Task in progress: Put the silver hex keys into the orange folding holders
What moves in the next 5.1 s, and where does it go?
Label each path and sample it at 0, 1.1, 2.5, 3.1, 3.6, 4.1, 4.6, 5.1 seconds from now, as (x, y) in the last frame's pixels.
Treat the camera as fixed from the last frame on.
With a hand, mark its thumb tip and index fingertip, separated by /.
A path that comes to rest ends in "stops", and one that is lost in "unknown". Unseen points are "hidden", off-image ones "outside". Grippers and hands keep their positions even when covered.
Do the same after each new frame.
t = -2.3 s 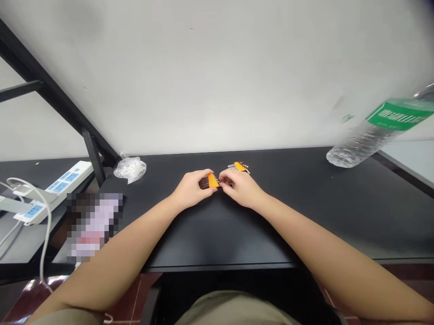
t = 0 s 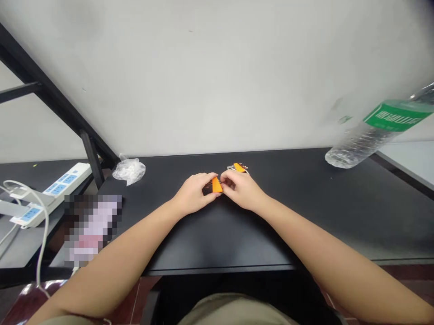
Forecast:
orange hex key holder: (216, 185) (218, 187) (209, 182) (210, 181) (208, 182) (208, 182) (208, 183) (213, 186)
silver hex key: (224, 192) (224, 192) (224, 192) (224, 192) (218, 200) (219, 186) (216, 189) (209, 195)
left hand: (220, 193)/(219, 185) (220, 196)/(224, 180) (211, 189)/(210, 178) (212, 189)/(212, 177) (209, 189)/(211, 175) (210, 189)/(207, 176) (211, 191)/(208, 177) (215, 196)/(214, 182)
right hand: (225, 187)/(223, 186) (223, 185)/(221, 182) (239, 185)/(237, 187) (233, 195)/(235, 193) (234, 199)/(234, 202) (238, 190)/(232, 190) (237, 186)/(231, 189) (224, 190)/(219, 184)

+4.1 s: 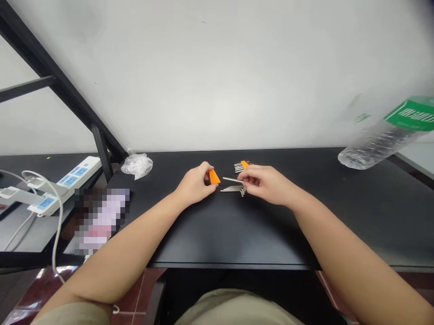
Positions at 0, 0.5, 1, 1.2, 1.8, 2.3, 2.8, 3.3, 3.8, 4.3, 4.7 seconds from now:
silver hex key: (233, 180) (230, 182) (221, 189) (219, 188) (216, 182) (220, 187) (220, 191) hidden hidden hidden hidden
silver hex key: (231, 190) (231, 190) (231, 188) (231, 187) (230, 185) (229, 182) (222, 187) hidden hidden hidden hidden
silver hex key: (232, 189) (232, 189) (232, 189) (232, 189) (232, 189) (232, 189) (232, 189) (232, 189) (232, 187) (226, 182) (226, 180)
left hand: (216, 186)/(214, 173) (217, 187)/(215, 173) (221, 192)/(220, 179) (220, 190)/(221, 174) (215, 184)/(220, 166) (221, 188)/(222, 172) (223, 192)/(225, 182) (216, 187)/(220, 173) stops
right hand: (245, 187)/(239, 187) (244, 183)/(239, 186) (231, 186)/(226, 180) (235, 185)/(233, 185) (242, 187)/(239, 189) (240, 181)/(235, 185) (235, 192)/(229, 186) (241, 191)/(240, 193) (241, 190)/(241, 193) (237, 184)/(231, 187) (238, 182)/(230, 186)

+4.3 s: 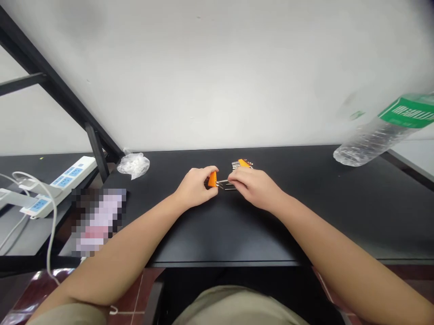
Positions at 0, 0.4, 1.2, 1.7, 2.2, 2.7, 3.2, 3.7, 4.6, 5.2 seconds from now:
silver hex key: hidden hidden hidden hidden hidden hidden (230, 189) (232, 189) (225, 178) (224, 182)
left hand: (214, 188)/(220, 175) (214, 188)/(218, 175) (214, 188)/(218, 175) (219, 190)/(224, 180) (220, 191)/(225, 176) (219, 191)/(225, 176) (221, 190)/(224, 171) (222, 190)/(223, 169) (218, 189)/(222, 173) (224, 192)/(227, 180)
right hand: (235, 183)/(229, 186) (235, 181)/(228, 185) (234, 183)/(226, 187) (224, 188)/(220, 189) (226, 186)/(227, 194) (223, 192)/(230, 197) (235, 191)/(237, 192) (241, 195)/(240, 193) (237, 181)/(234, 186) (232, 184)/(226, 188)

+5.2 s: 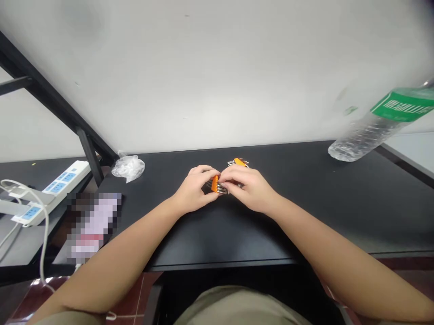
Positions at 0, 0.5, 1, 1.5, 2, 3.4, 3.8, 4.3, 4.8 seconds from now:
small silver hex key: hidden (228, 184) (228, 185) (228, 180) (222, 176) (218, 178) (217, 180) (217, 184) hidden
left hand: (220, 192)/(223, 180) (219, 193)/(222, 171) (220, 194)/(222, 170) (219, 191)/(217, 167) (219, 192)/(217, 172) (217, 193)/(215, 177) (217, 194)/(215, 178) (219, 196)/(220, 183) (218, 191)/(223, 178)
right hand: (227, 184)/(221, 189) (237, 183)/(234, 184) (237, 186)/(236, 187) (240, 185)/(239, 187) (234, 178)/(232, 184) (232, 181)/(226, 185) (236, 184)/(226, 186) (225, 182)/(220, 187) (238, 189)/(239, 190)

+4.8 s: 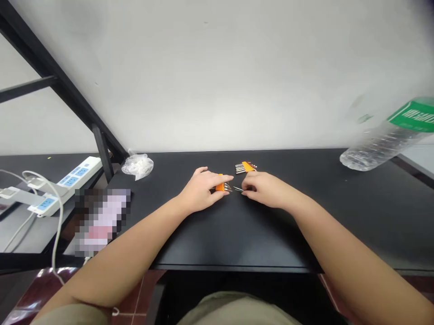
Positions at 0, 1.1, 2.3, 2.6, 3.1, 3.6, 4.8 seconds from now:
small silver hex key: (237, 189) (230, 177) (228, 181) (229, 182) hidden hidden hidden
small silver hex key: hidden (244, 197) hidden hidden (243, 194) (234, 181) (230, 173)
left hand: (226, 193)/(231, 180) (228, 192)/(226, 173) (230, 196)/(231, 181) (232, 199)/(234, 183) (228, 196)/(229, 178) (230, 198)/(231, 180) (229, 192)/(231, 166)
right hand: (246, 192)/(247, 194) (243, 180)/(233, 183) (234, 183)/(232, 189) (231, 182)/(232, 193) (253, 198)/(254, 200) (241, 182)/(242, 188) (233, 177)/(231, 178)

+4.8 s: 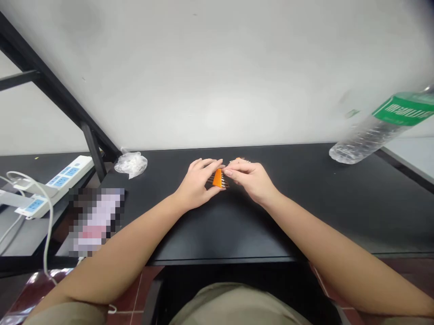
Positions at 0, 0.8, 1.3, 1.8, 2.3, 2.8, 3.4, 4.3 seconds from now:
orange hex key holder: (218, 178) (203, 172) (197, 165) stops
orange hex key holder: hidden (238, 163) (217, 179) (221, 190) (215, 185) (214, 181) stops
bunch of silver hex keys: hidden (230, 164) (216, 172) (214, 191) (211, 187) (220, 181) (221, 175) (223, 174)
left hand: (223, 187)/(224, 162) (208, 177)/(208, 160) (211, 184)/(217, 183) (218, 196)/(218, 189) (217, 192)/(213, 190) (213, 182)/(216, 181) (215, 177)/(216, 178) (215, 179)/(216, 178)
right hand: (226, 173)/(224, 174) (245, 168)/(239, 165) (227, 183)/(219, 183) (223, 188)/(226, 188) (223, 185)/(224, 189) (227, 182)/(227, 185) (222, 181)/(216, 177) (226, 166)/(227, 171)

